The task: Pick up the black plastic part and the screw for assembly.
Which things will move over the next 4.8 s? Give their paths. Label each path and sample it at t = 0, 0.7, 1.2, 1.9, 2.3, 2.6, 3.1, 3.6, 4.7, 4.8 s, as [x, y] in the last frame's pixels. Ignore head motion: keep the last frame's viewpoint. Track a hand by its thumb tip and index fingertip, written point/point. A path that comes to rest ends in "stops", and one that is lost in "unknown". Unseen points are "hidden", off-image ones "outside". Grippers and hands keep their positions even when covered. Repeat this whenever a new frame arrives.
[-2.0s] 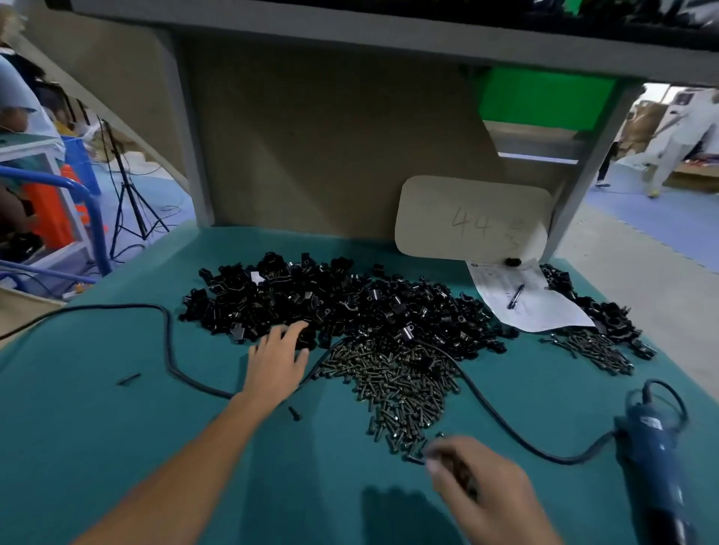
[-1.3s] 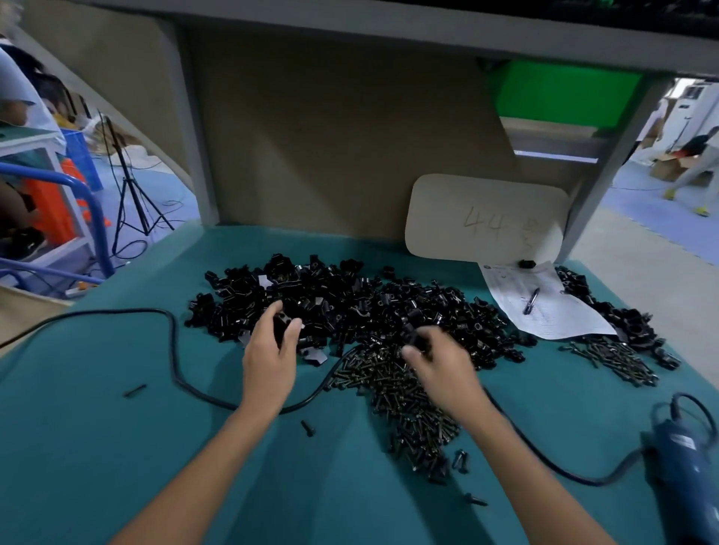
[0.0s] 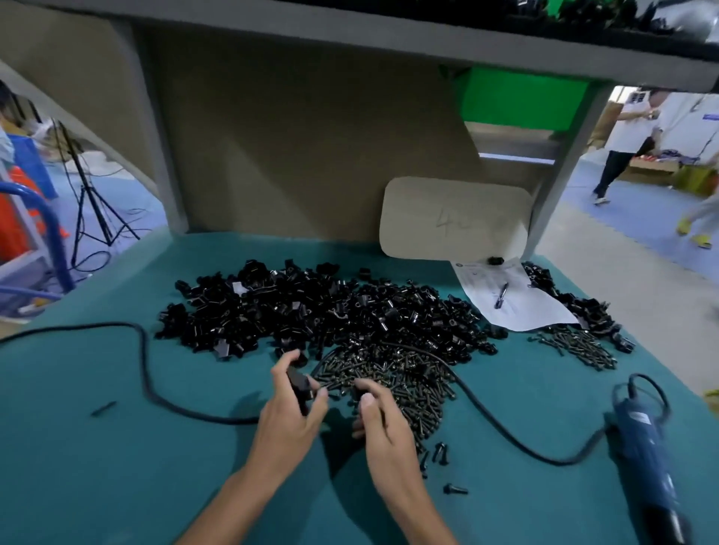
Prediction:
black plastic clamp part: [299, 387] [306, 401] [308, 402] [300, 401] [322, 411] [326, 409] [328, 414] [328, 420] stops
black plastic part with threaded socket: [361, 398] [360, 403] [366, 404] [365, 410] [365, 404] [352, 402] [349, 402] [349, 404] [345, 407] [345, 408]
left hand: [327, 392]/[305, 357] [337, 408]/[319, 375] [329, 398]/[326, 386] [310, 400]/[308, 383] [338, 413]/[320, 401] [348, 412]/[346, 387] [347, 412]/[345, 390] [345, 417]/[346, 390] stops
right hand: [365, 396]/[352, 379] [353, 409]/[352, 387] [359, 406]/[364, 380] [369, 403]/[367, 382] [363, 417]/[369, 382] [352, 415]/[353, 393] [355, 418]/[349, 375] [358, 411]/[348, 392] [354, 413]/[347, 401] [355, 414]/[347, 401]

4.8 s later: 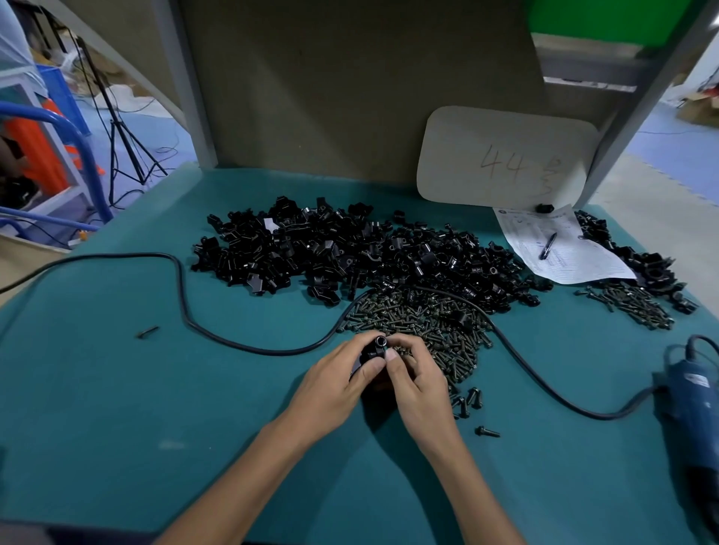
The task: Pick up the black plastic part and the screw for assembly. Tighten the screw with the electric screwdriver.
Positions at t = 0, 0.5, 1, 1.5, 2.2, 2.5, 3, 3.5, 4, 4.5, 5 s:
blue electric screwdriver: [699, 430] [699, 430] [699, 430] [699, 430] [699, 430] [699, 430] [699, 430] [699, 430] [697, 435] [535, 346] [508, 352]
dark metal screw: [486, 432] [486, 432] [463, 402] [438, 371] [394, 349] [393, 352] [390, 354] hidden hidden hidden [395, 364]
left hand: [381, 358]/[383, 332] [383, 356]/[384, 333] [379, 354]/[378, 331] [384, 358]/[382, 335] [384, 362]/[383, 339] [387, 363]/[386, 345] stops
right hand: [390, 352]/[382, 338] [389, 351]/[382, 339] [457, 400]/[459, 384] [441, 370]/[434, 373] [400, 348]/[392, 349] [398, 348]/[395, 361] [394, 355]/[393, 359] [528, 353]/[551, 337] [665, 421]/[693, 447] [576, 325]/[540, 325] [543, 323]/[508, 327]

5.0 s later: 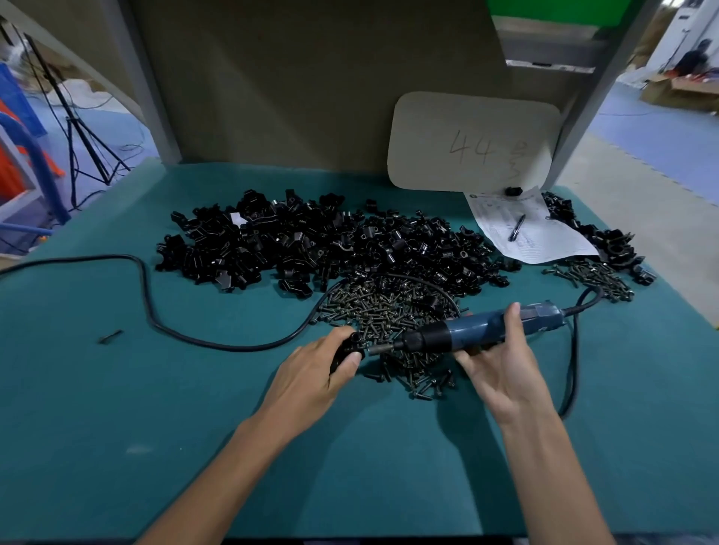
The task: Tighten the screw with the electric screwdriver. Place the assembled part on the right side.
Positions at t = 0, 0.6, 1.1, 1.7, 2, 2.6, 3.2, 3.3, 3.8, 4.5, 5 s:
blue electric screwdriver: [472, 331] [476, 329] [469, 331] [468, 338] [467, 338] [464, 341] [465, 338] [465, 342] [468, 335] [551, 371] [527, 368]
black plastic clamp part: [347, 351] [346, 351] [346, 353] [348, 357] [347, 357] [348, 357] [350, 380] [341, 380] [336, 360] [334, 348] [343, 352]
black plastic part with threaded socket: [357, 342] [356, 342] [355, 344] [358, 347] [357, 346] [359, 346] [359, 363] [356, 362] [353, 354] [339, 339] [369, 349]
left hand: [356, 354]/[355, 337] [356, 353]/[354, 337] [357, 354]/[355, 346] [361, 358]/[358, 346] [360, 357]/[357, 345] [360, 357]/[358, 345] [352, 346]/[353, 349] [338, 336]/[346, 357] [369, 362]/[359, 355] [355, 349]/[336, 336] [353, 363]/[349, 347]
right hand: [507, 302]/[477, 308] [511, 305]/[483, 309] [503, 307]/[479, 308] [509, 319]/[466, 319] [505, 321]/[466, 318] [504, 322]/[465, 321] [503, 322]/[464, 322] [502, 322]/[465, 322] [509, 319]/[473, 315] [526, 355]/[561, 350] [380, 336]/[359, 346]

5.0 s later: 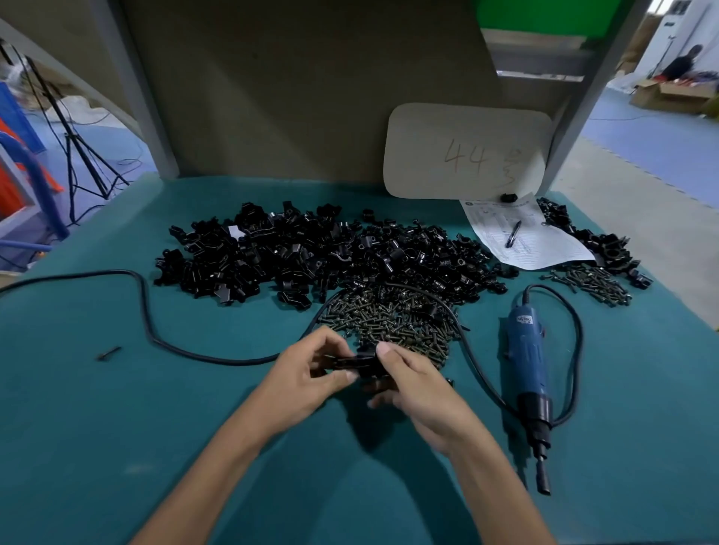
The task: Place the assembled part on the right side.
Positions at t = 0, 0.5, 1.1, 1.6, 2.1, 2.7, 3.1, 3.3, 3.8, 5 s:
blue electric screwdriver: [530, 376] [530, 376] [530, 376] [530, 376] [530, 376] [530, 376] [530, 376] [530, 376] [530, 376] [488, 340]
black plastic clamp part: [343, 363] [340, 358] [330, 359] [335, 364] [338, 368] [340, 367] [349, 370] [350, 370] [356, 372] [356, 360]
black plastic part with threaded socket: [368, 360] [358, 352] [343, 359] [346, 361] [349, 361] [351, 360] [360, 365] [361, 365] [366, 367] [366, 356]
dark metal screw: hidden hidden hidden [443, 371] [379, 362] [366, 357] [366, 357] [364, 354] [367, 355] hidden
left hand: [353, 374]/[349, 358] [366, 365]/[361, 336] [341, 351]/[340, 340] [348, 358]/[342, 349] [354, 367]/[350, 358] [358, 365]/[353, 353] [363, 370]/[359, 353] [364, 373]/[360, 355] [368, 375]/[365, 361] [368, 366]/[352, 357]
right hand: [379, 346]/[359, 357] [360, 363]/[360, 341] [411, 360]/[406, 338] [445, 370]/[442, 365] [392, 362]/[382, 360] [380, 358]/[368, 356] [375, 359]/[360, 358] [373, 358]/[361, 353] [369, 349]/[363, 343] [493, 325]/[486, 325]

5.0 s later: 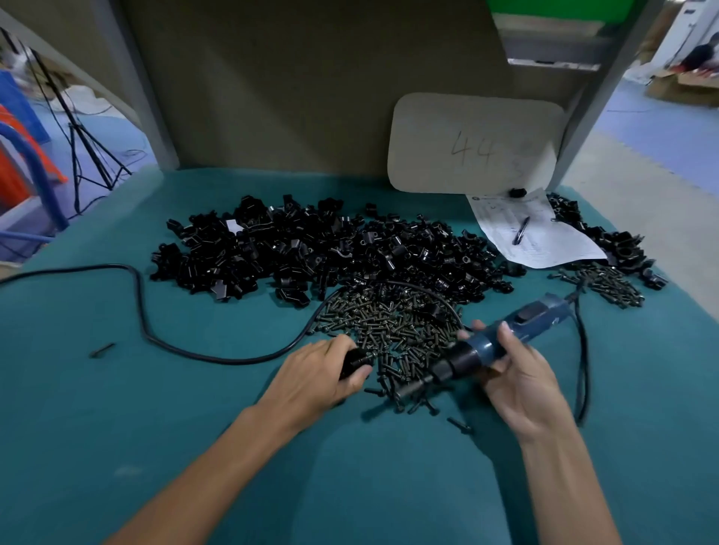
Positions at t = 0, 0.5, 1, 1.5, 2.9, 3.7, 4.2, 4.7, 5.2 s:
blue electric screwdriver: [492, 344] [483, 342] [476, 339] [473, 344] [469, 344] [465, 345] [467, 343] [534, 354] [510, 367]
black plastic clamp part: [354, 362] [353, 369] [355, 371] [355, 370] [353, 371] [353, 372] [350, 372] [332, 350] [474, 337]
black plastic part with threaded socket: [364, 357] [362, 365] [362, 367] [362, 366] [360, 366] [359, 366] [356, 366] [339, 345] [486, 329]
dark metal screw: hidden [374, 368] [370, 371] [369, 370] [364, 371] [361, 372] [358, 369] hidden hidden
left hand: [367, 368]/[350, 358] [365, 376]/[347, 365] [367, 379]/[350, 369] [364, 379]/[348, 366] [376, 378]/[346, 364] [375, 380]/[346, 365] [373, 379]/[344, 369] [358, 351]/[330, 348] [496, 357]/[477, 321]

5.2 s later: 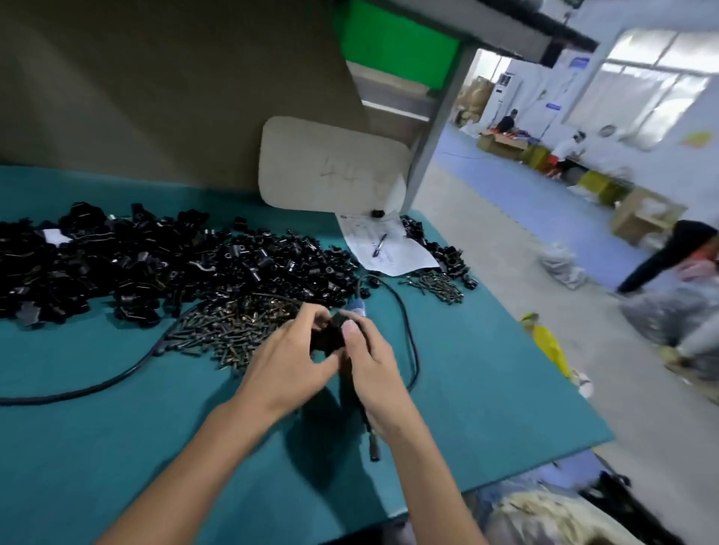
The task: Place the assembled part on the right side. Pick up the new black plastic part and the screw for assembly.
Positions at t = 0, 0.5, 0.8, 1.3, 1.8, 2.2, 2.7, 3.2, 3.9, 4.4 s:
black plastic clamp part: [328, 336] [511, 385] hidden hidden hidden hidden hidden hidden hidden [479, 371]
black plastic part with threaded socket: [338, 327] [513, 373] hidden hidden hidden hidden hidden hidden hidden [480, 362]
black plastic clamp part: hidden hidden hidden hidden [118, 223] [108, 284] [149, 358] [173, 353] [180, 355] [178, 369]
black plastic part with threaded socket: hidden hidden hidden hidden [280, 259] [286, 260] [250, 337] [247, 345] [232, 348] [216, 347]
left hand: [346, 351]/[330, 321] [221, 322]/[214, 309] outside [153, 267]/[137, 244] [129, 221]/[136, 233] [147, 274]/[124, 255] [182, 348]/[169, 331] [190, 355]/[182, 332] [199, 364]/[192, 326] [202, 364]/[196, 343]
right hand: [344, 324]/[333, 315] [513, 367]/[518, 371] [469, 342]/[485, 336] [282, 276]/[283, 248] [279, 265]/[276, 255] [280, 258]/[272, 254] [262, 334]/[241, 321] [253, 333]/[235, 319] [243, 357]/[222, 331] [220, 348]/[216, 334]

